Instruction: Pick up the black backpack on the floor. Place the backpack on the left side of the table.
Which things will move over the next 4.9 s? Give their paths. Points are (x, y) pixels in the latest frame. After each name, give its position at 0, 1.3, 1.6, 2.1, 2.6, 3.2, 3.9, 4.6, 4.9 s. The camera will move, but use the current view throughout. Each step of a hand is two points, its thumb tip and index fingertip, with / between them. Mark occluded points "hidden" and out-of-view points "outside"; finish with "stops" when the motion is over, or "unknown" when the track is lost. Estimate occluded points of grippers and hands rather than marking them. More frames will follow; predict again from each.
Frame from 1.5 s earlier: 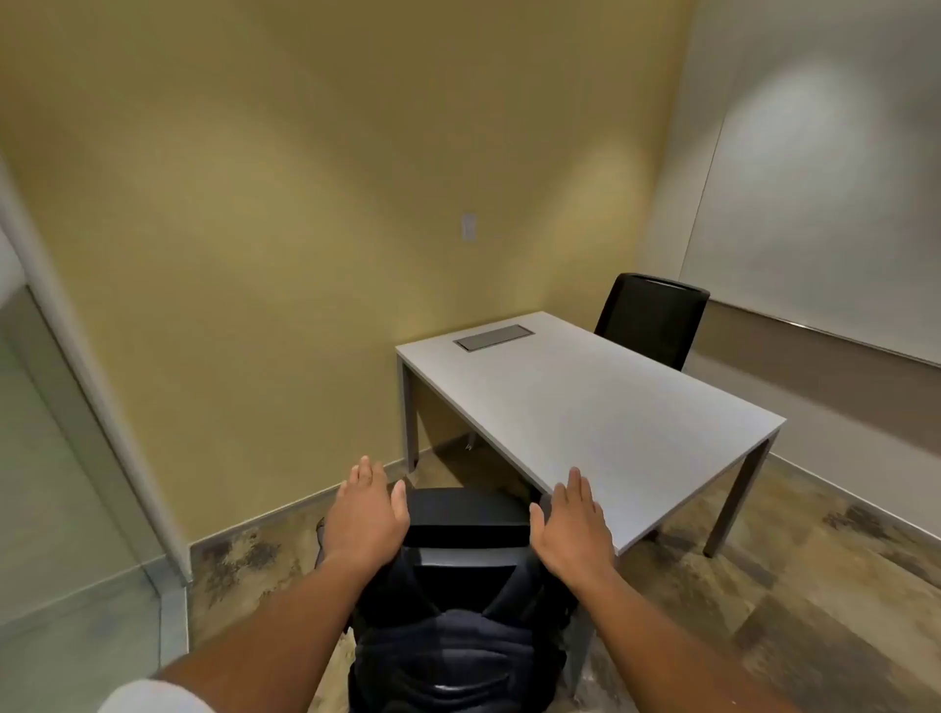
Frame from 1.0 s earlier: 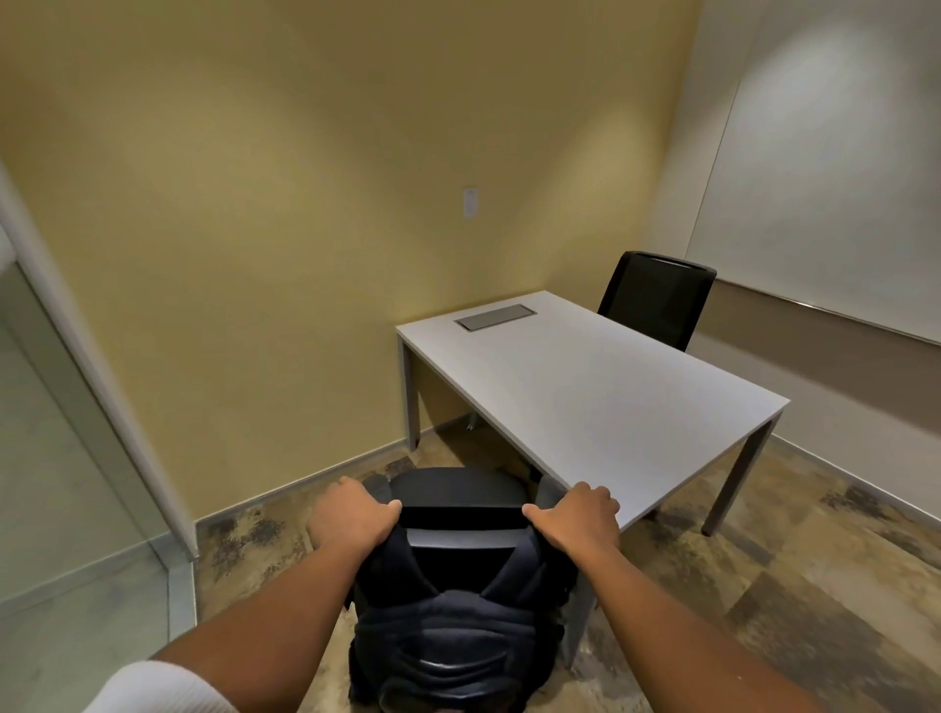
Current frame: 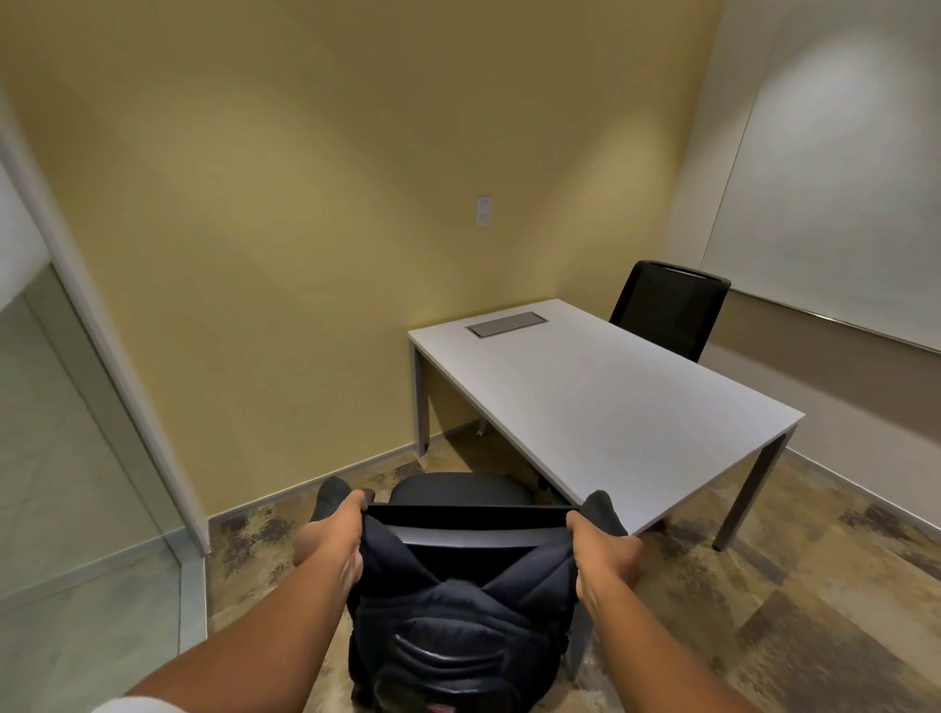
black backpack with red logo: (462, 644) outside (347, 680) (203, 492) (144, 377) (214, 323) (260, 274) (323, 253) (363, 254)
left hand: (372, 497)/(351, 527) (173, 430)/(222, 450) (84, 395)/(133, 409) outside outside (82, 153)/(92, 174) (202, 183)/(207, 193) (299, 194)/(299, 200) (344, 206)/(346, 210)
right hand: (562, 514)/(594, 535) (436, 189)/(436, 190) (385, 121)/(385, 114) (319, 96)/(333, 138) (272, 121)/(271, 159) (297, 145)/(292, 172) (323, 174)/(320, 190) (364, 183)/(373, 195) (396, 194)/(412, 201)

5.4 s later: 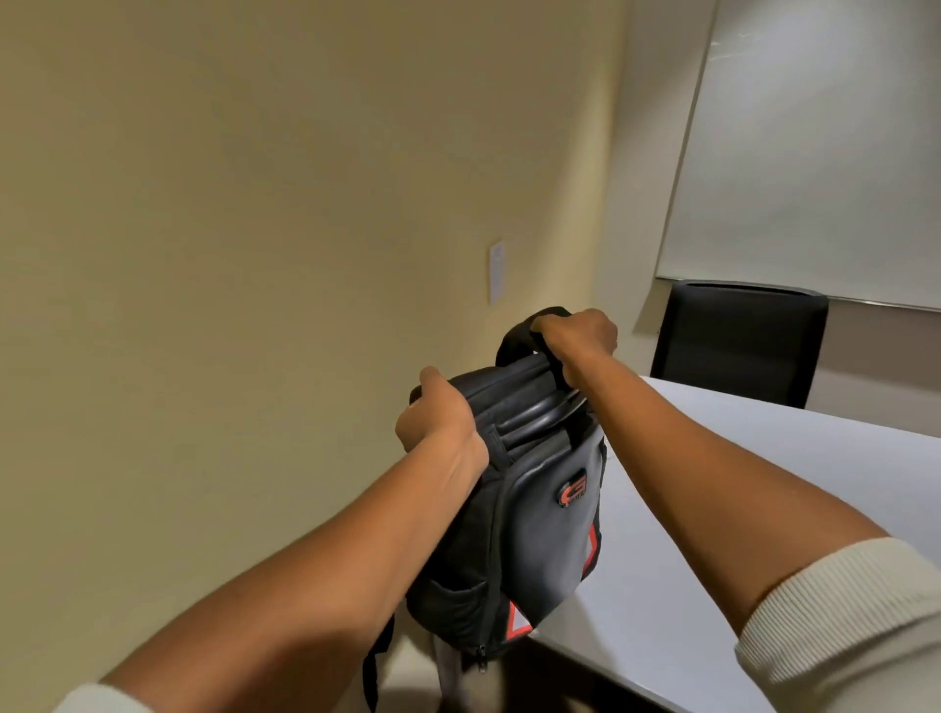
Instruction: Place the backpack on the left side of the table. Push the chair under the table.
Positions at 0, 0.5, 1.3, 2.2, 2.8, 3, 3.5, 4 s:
black backpack with red logo: (512, 507) (521, 456) (524, 450) (517, 428) (522, 415) stops
left hand: (434, 376)/(453, 393) (458, 333)/(469, 357) (499, 342)/(502, 362) (499, 363)/(488, 356) (556, 429)/(533, 395) (622, 497)/(587, 447) outside/(856, 678) outside
right hand: (532, 326)/(555, 333) (534, 298)/(550, 300) (547, 305)/(559, 302) (556, 358)/(563, 348) (634, 416)/(643, 386) (728, 490)/(728, 443) outside outside

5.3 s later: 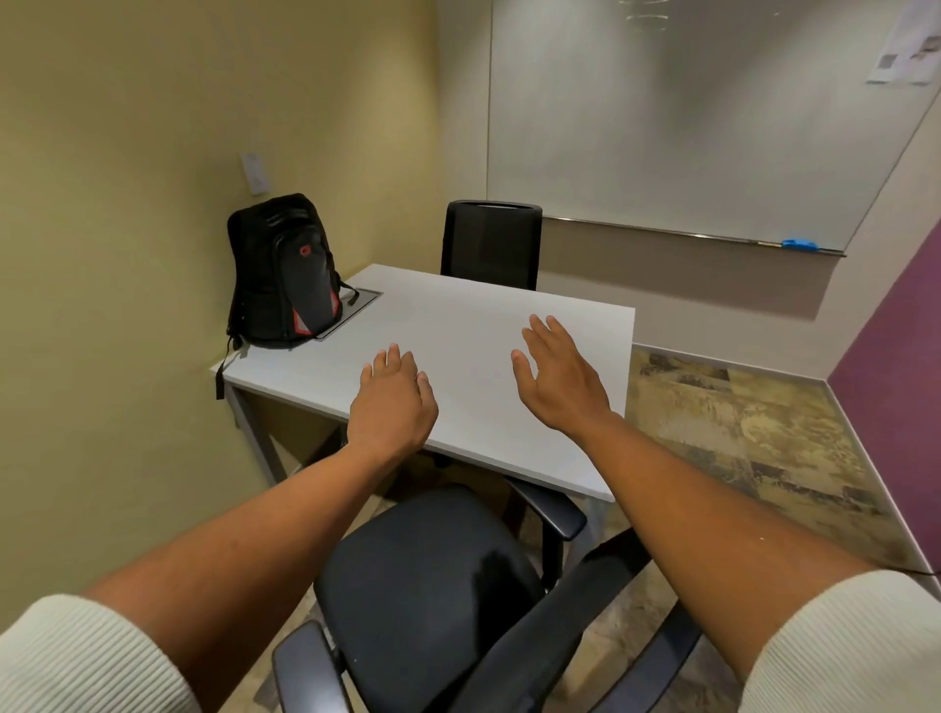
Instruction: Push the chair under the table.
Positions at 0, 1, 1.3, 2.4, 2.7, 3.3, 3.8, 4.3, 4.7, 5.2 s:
black wheeled office chair: (478, 610) (605, 700) (603, 703) (559, 655) (507, 617) (385, 548) (340, 506) (322, 471) (276, 449) (249, 424)
left hand: (420, 373)/(407, 350) (519, 657)/(475, 651) (517, 660)/(460, 641) (457, 602)/(406, 581) (415, 560)/(368, 540) (309, 476)/(288, 454) (277, 432)/(263, 413) (267, 403)/(255, 388) (242, 381)/(242, 369) (229, 358)/(234, 344)
right hand: (517, 352)/(528, 324) (646, 526)/(620, 488) (645, 544)/(618, 502) (586, 525)/(572, 482) (542, 507)/(539, 471) (432, 463)/(453, 438) (388, 431)/(415, 412) (366, 407)/(397, 393) (335, 393)/(372, 383) (308, 378)/(349, 373)

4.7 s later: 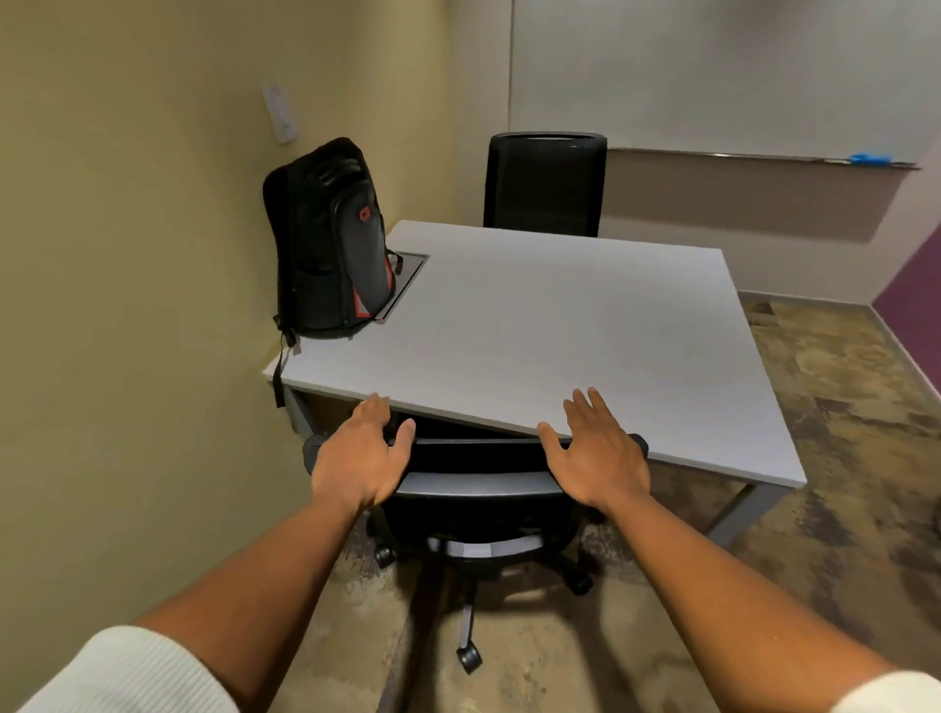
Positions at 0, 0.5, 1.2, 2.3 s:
black wheeled office chair: (476, 506) (419, 472) (406, 424) (397, 412)
left hand: (410, 419)/(388, 395) (369, 383)/(358, 359) (359, 341)/(351, 322) (349, 322)/(345, 304)
right hand: (545, 423)/(569, 397) (494, 403)/(529, 385) (471, 360)/(502, 347) (464, 334)/(493, 318)

